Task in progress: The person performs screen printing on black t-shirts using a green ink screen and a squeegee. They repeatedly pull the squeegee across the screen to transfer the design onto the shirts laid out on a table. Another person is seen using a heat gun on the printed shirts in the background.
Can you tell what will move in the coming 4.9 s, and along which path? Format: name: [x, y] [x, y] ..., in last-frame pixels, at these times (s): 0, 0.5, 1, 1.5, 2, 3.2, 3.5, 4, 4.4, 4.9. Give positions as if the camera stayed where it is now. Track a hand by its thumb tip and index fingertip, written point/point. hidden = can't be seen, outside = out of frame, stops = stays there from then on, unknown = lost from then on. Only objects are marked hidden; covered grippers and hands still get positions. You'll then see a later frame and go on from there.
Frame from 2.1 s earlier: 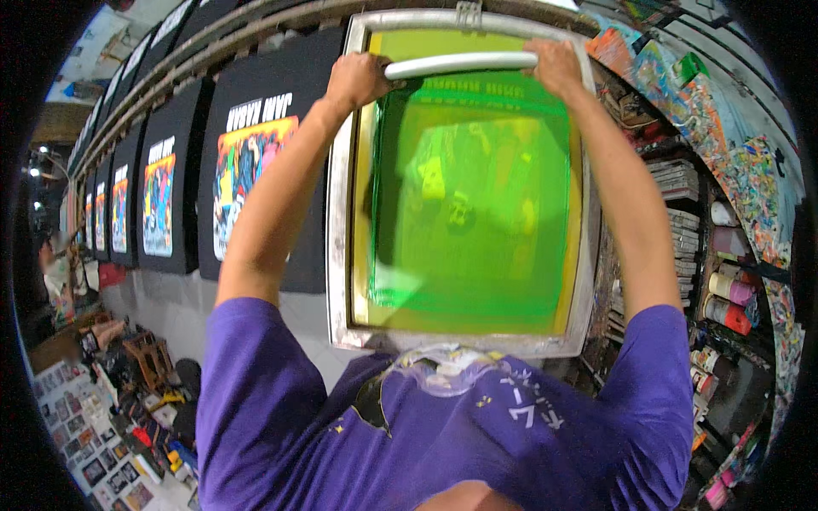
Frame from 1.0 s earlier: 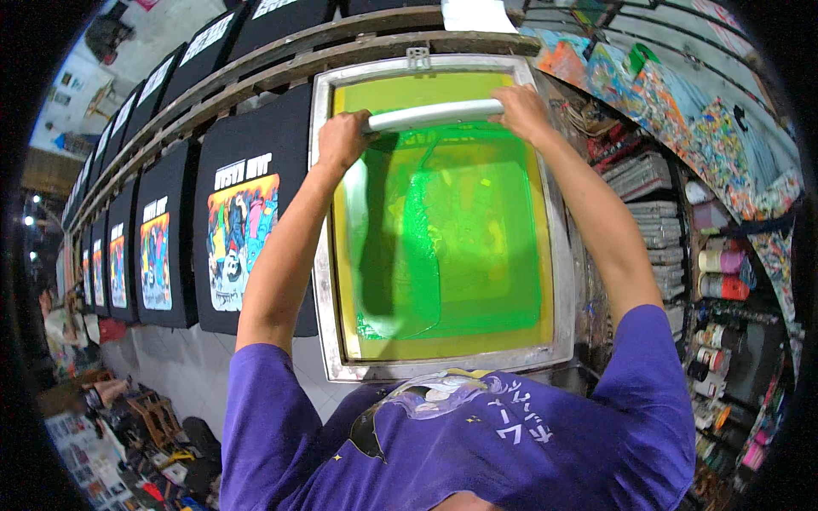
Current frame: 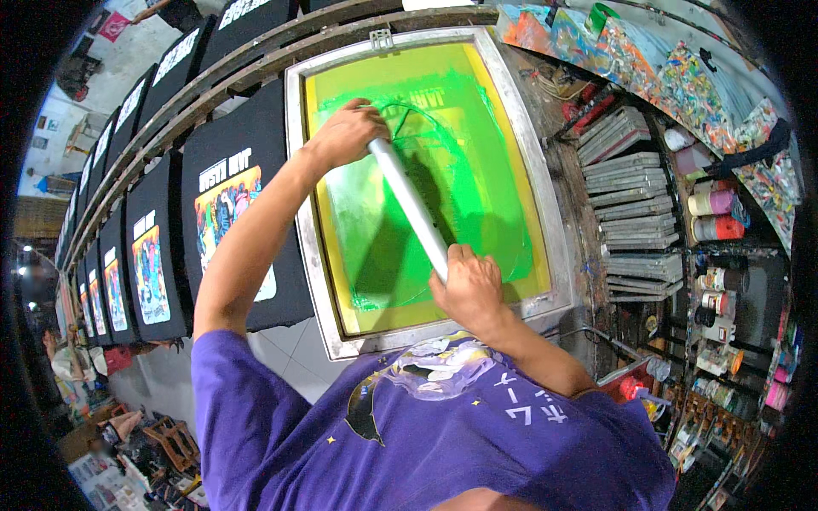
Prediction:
metal squeegee with yellow blade: [409, 204] [395, 93] [415, 152] [446, 289] [425, 189] [450, 298] [447, 293] [394, 88] [443, 289] [449, 313]
left hand: [370, 140]/[385, 137] [335, 119]/[331, 110] [346, 178]/[343, 158] [377, 326]/[384, 302] [361, 217]/[367, 192] [379, 332]/[385, 306] [382, 305]/[387, 296] [346, 109]/[331, 96] [364, 316]/[377, 289] [354, 339]/[330, 324]
right hand: [438, 274]/[454, 259] [455, 87]/[453, 74] [485, 140]/[484, 137] [530, 285]/[517, 272] [500, 180]/[489, 168] [532, 291]/[518, 277] [524, 286]/[513, 269] [460, 88]/[459, 68] [525, 274]/[512, 261] [543, 299]/[554, 269]

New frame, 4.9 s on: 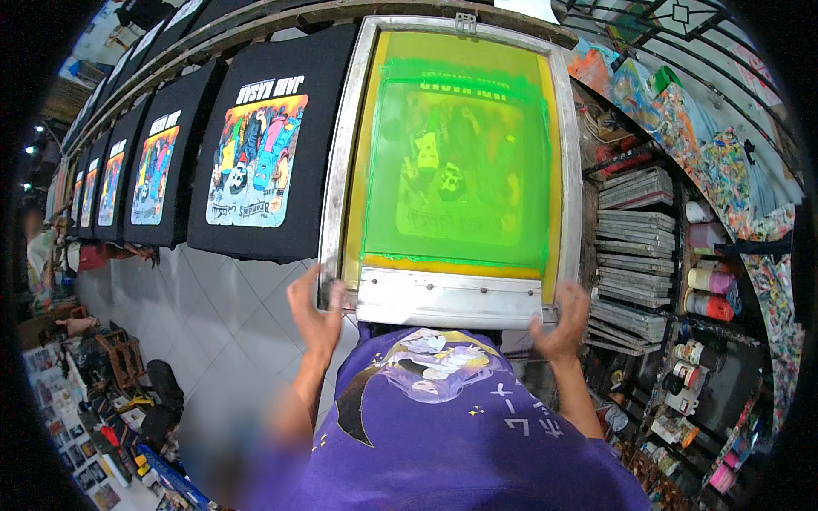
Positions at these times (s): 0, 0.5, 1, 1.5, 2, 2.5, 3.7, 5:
green ink printing screen: [458, 169] [455, 171] [514, 176] [618, 287] [628, 301] [614, 295] [373, 312] [110, 383]
metal squeegee with yellow blade: [450, 296] [454, 297] [496, 322] [532, 403] [538, 405] [533, 412] [342, 455] [133, 386]
left hand: [349, 292]/[328, 271] [311, 222]/[323, 242] [371, 217]/[374, 225] [522, 297]/[497, 271] [542, 315]/[515, 285] [511, 346]/[484, 314] [195, 388]/[216, 358] [140, 451]/[152, 446]
right hand: [544, 309]/[562, 284] [597, 224]/[575, 230] [653, 250]/[636, 249] [680, 400]/[671, 388] [675, 402]/[662, 388] [681, 385]/[672, 371] [585, 427]/[585, 392] [79, 304]/[90, 305]

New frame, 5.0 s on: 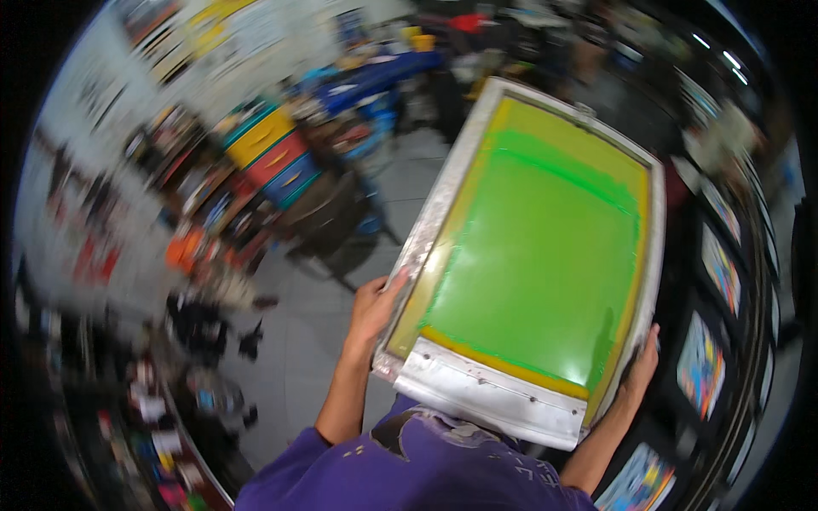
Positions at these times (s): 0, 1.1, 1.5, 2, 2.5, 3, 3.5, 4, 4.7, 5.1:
green ink printing screen: [537, 255] [281, 291] [207, 321] [160, 322] [130, 305] [119, 326] [115, 336] [116, 334] stops
metal squeegee with yellow blade: [492, 392] [404, 324] [302, 339] [220, 341] [168, 308] [148, 318] [139, 323] [138, 318] [131, 308] [130, 309]
left hand: [403, 271]/[403, 285] [298, 420]/[316, 416] [240, 429]/[258, 425] [181, 405]/[197, 405] [150, 373]/[163, 377] [137, 377]/[151, 382] [130, 375]/[143, 380] [139, 375]/[151, 377] [133, 359]/[144, 365] [131, 359]/[142, 362]
right hand: [656, 326]/[639, 321] [351, 171]/[355, 187] [261, 202]/[270, 214] [204, 224]/[216, 232] [158, 226]/[170, 233] [134, 262]/[148, 263] [126, 276]/[139, 278] [120, 281]/[131, 284] [116, 285]/[125, 286] [115, 290]/[123, 289]

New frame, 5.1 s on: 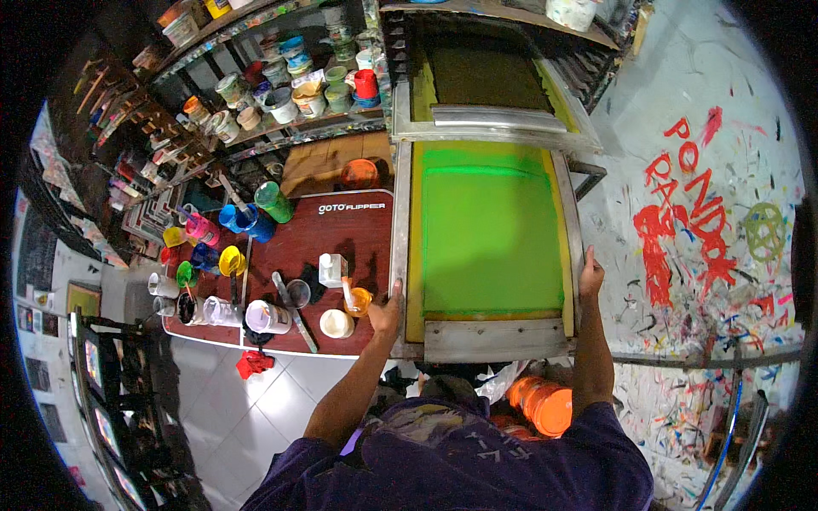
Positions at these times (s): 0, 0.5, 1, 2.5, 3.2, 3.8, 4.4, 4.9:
green ink printing screen: [488, 243] [486, 209] [475, 216] [473, 172] stops
metal squeegee with yellow blade: [493, 339] [496, 295] [495, 293] [477, 193] hidden hidden hidden hidden
black ink printing screen: [488, 83] [488, 83] [488, 83] [488, 83] [488, 108] [510, 183] [500, 183] [474, 317]
metal squeegee with brown blade: [496, 118] [496, 118] [496, 118] [496, 118] [498, 163] [512, 284] [510, 276] [478, 418]
left hand: [397, 283]/[393, 295] [404, 248]/[388, 270] [411, 322]/[400, 310] [370, 179]/[370, 189] [387, 178]/[382, 177] [383, 308]/[375, 290] [397, 210]/[392, 230] [388, 337]/[380, 348]
right hand: [589, 245]/[580, 266] [578, 216]/[578, 219] [585, 289]/[583, 284] [601, 176]/[590, 176] [603, 178]/[600, 178] [624, 286]/[624, 282] [603, 187]/[605, 205] [605, 274]/[599, 280]

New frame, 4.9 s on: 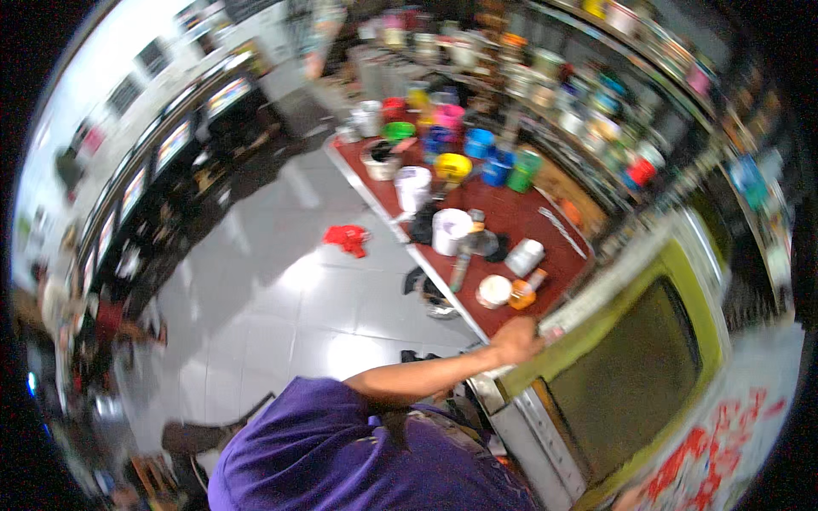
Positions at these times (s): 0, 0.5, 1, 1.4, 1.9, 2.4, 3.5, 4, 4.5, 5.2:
black ink printing screen: [620, 377] [425, 377] [261, 289] [209, 240] [149, 280] [111, 334] [84, 373] [80, 392] [77, 394] [69, 377]
metal squeegee with brown blade: [539, 447] [398, 455] [299, 398] [250, 325] [203, 324] [158, 349] [111, 376] [103, 394] [96, 404] [84, 390]
left hand: [553, 337]/[527, 339] [361, 318]/[370, 314] [214, 302]/[235, 305] [170, 293]/[186, 302] [150, 364]/[165, 371] [145, 423]/[157, 428] [123, 448]/[138, 457] [118, 455]/[130, 459] [103, 447]/[111, 448] [85, 422]/[92, 425]
right hand: [667, 434]/[653, 439] [614, 409]/[603, 397] [507, 309]/[506, 301] [343, 185]/[350, 194] [208, 201]/[217, 211] [131, 265]/[141, 268] [96, 344]/[104, 340] [87, 363]/[94, 359] [87, 365]/[93, 359] [79, 353]/[85, 348]

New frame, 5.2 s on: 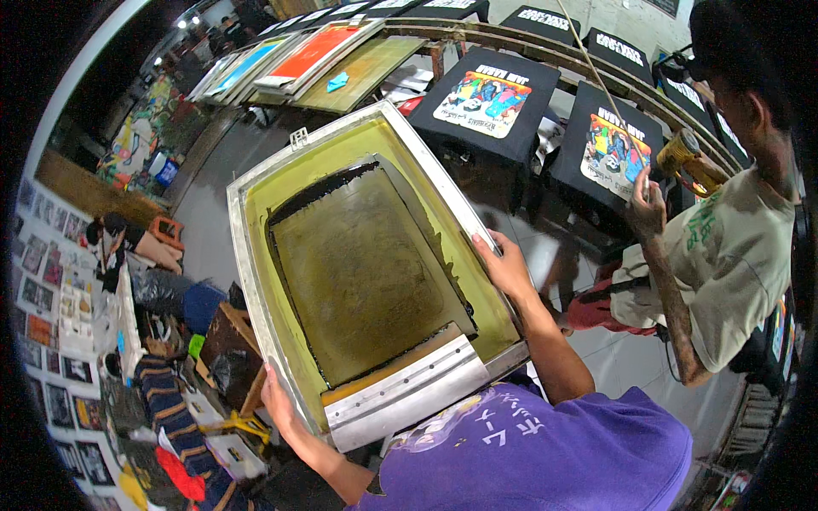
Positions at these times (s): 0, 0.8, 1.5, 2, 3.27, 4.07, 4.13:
black ink printing screen: [367, 275] [425, 130] [481, 111] [477, 116] [481, 122] [469, 110] [474, 110]
metal squeegee with brown blade: [404, 387] [387, 206] [442, 165] [443, 167] [442, 178] [434, 169] [437, 169]
left hand: [265, 363]/[280, 363] [324, 144]/[326, 158] [398, 112]/[398, 122] [401, 119]/[400, 126] [416, 98]/[406, 118] [396, 91]/[384, 111] [397, 91]/[385, 111]
right hand: [475, 237]/[489, 233] [512, 149]/[522, 165] [559, 138]/[563, 155] [558, 148]/[565, 159] [559, 151]/[553, 166] [541, 139]/[545, 151] [541, 136]/[547, 150]

